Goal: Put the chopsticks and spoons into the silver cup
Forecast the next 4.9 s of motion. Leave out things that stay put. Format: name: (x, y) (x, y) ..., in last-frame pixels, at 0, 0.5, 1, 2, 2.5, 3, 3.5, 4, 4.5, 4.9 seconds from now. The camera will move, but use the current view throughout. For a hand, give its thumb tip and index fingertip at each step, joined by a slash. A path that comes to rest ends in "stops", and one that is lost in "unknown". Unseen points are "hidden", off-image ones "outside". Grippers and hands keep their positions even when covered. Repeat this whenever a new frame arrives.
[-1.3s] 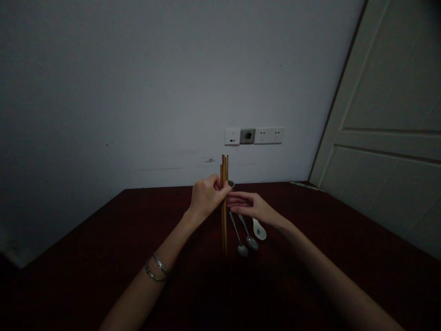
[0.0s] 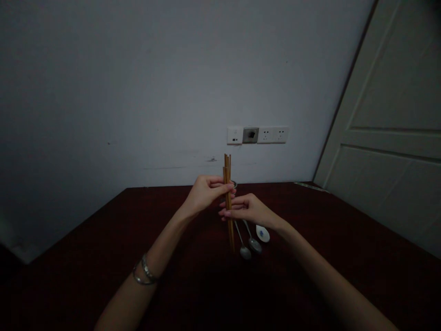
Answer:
bunch of wooden chopsticks: (229, 208) (233, 210) (234, 211) (234, 218) (230, 210) (227, 206) (226, 208) (227, 206) (230, 205) (240, 161)
left hand: (234, 185)/(235, 187) (241, 195)/(244, 192) (244, 198)/(246, 199) (245, 199)/(244, 205) (238, 193)/(241, 193) (230, 181)/(232, 184) (232, 185)/(233, 185) (232, 185)/(234, 186) (219, 176)/(223, 178) (190, 189)/(195, 193)
right hand: (227, 215)/(220, 209) (245, 190)/(235, 174) (246, 188)/(236, 178) (244, 189)/(234, 180) (244, 187)/(236, 171) (224, 208)/(225, 210) (223, 208)/(224, 211) (224, 205)/(223, 208) (226, 201)/(225, 204) (240, 154)/(239, 158)

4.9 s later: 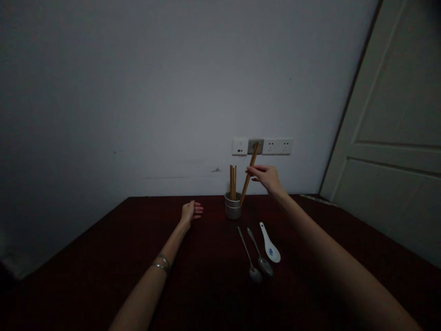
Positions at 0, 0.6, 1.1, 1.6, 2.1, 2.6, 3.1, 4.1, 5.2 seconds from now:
bunch of wooden chopsticks: (249, 174) (240, 177) (238, 183) stops
left hand: (196, 201)/(200, 205) (193, 205)/(197, 212) (193, 205)/(197, 212) (193, 205)/(197, 212) (193, 206)/(198, 212) (193, 206)/(198, 213) (193, 207)/(198, 213) (195, 206)/(198, 213) (244, 244)/(252, 243)
right hand: (248, 168)/(247, 171) (238, 174)/(238, 176) (236, 181)/(236, 183) (236, 183)/(236, 185) (235, 185)/(236, 188) (235, 186)/(236, 188) (234, 188)/(236, 188) (278, 222)/(275, 218) (279, 221)/(276, 217)

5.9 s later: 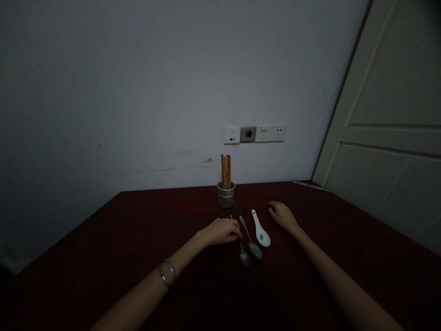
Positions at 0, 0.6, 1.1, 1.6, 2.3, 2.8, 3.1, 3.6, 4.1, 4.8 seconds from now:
slim metal spoon with small round bowl: (240, 243) (240, 243) (239, 242) (240, 242) (245, 228) (230, 199) (227, 197) (230, 196) (232, 203) (236, 200)
left hand: (235, 238)/(242, 239) (234, 240)/(242, 241) (235, 239)/(240, 242) (236, 239)/(240, 242) (238, 227)/(245, 228) (230, 202)/(231, 201) (230, 200)/(229, 198) (232, 203)/(230, 201) (236, 207)/(232, 206) (233, 208)/(233, 205)
right hand: (270, 208)/(268, 204) (270, 208)/(268, 204) (270, 208)/(267, 204) (270, 208)/(267, 204) (270, 208)/(267, 205) (270, 208)/(268, 204) (266, 203)/(262, 199) (237, 193)/(234, 193) (233, 197)/(233, 200) (238, 192)/(238, 195)

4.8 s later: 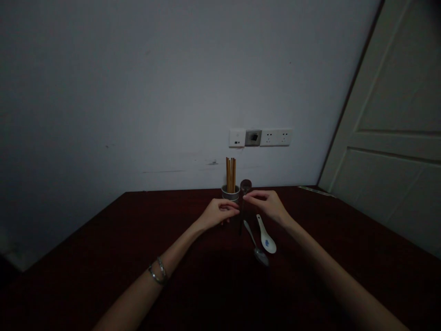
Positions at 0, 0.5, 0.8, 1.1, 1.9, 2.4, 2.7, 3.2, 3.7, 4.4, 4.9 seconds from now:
slim metal spoon with small round bowl: (243, 205) (244, 161) (238, 167) (236, 176) (234, 183) stops
left hand: (239, 212)/(238, 210) (225, 213)/(227, 219) (225, 215)/(226, 222) (226, 215)/(227, 223) (226, 215)/(227, 223) (226, 216)/(227, 224) (226, 216)/(227, 223) (226, 216)/(227, 223) (226, 216)/(227, 223) (228, 222)/(228, 225) (249, 242)/(257, 239)
right hand: (245, 197)/(244, 199) (247, 154)/(247, 156) (239, 160)/(240, 163) (237, 168)/(239, 172) (236, 181)/(237, 183) stops

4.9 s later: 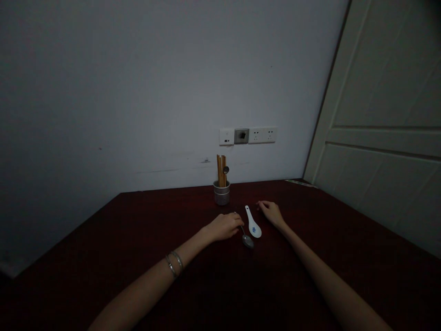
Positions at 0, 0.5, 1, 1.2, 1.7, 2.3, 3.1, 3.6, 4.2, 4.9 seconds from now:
metal spoon with larger oval bowl: (243, 233) (243, 232) (242, 230) (242, 228) (229, 200) (220, 195) (221, 198) (221, 199) (221, 199) (228, 169)
left hand: (237, 230)/(244, 227) (240, 231)/(246, 232) (240, 231)/(243, 232) (240, 230)/(242, 230) (231, 202)/(231, 201) (222, 195)/(219, 196) (224, 197)/(221, 198) (224, 198)/(222, 200) (224, 198)/(222, 199) (211, 199)/(214, 206)
right hand: (259, 203)/(256, 207) (259, 202)/(255, 207) (259, 202)/(256, 208) (259, 202)/(257, 209) (259, 203)/(256, 208) (258, 204)/(255, 207) (243, 193)/(241, 194) (222, 195)/(222, 197) (220, 194)/(221, 198) (229, 163)/(230, 166)

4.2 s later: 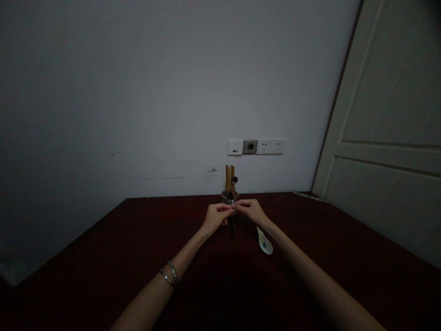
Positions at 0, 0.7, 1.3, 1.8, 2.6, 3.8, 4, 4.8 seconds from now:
metal spoon with larger oval bowl: (232, 211) (239, 180) (231, 187) (231, 190) (229, 193) stops
left hand: (236, 210)/(233, 211) (220, 209)/(223, 216) (222, 212)/(225, 221) stops
right hand: (232, 206)/(232, 209) (239, 174)/(239, 176) (232, 182)/(232, 183) (231, 188)/(231, 189) (230, 191)/(231, 192) (230, 194)/(231, 195) (230, 194)/(231, 195) (247, 200)/(247, 200)

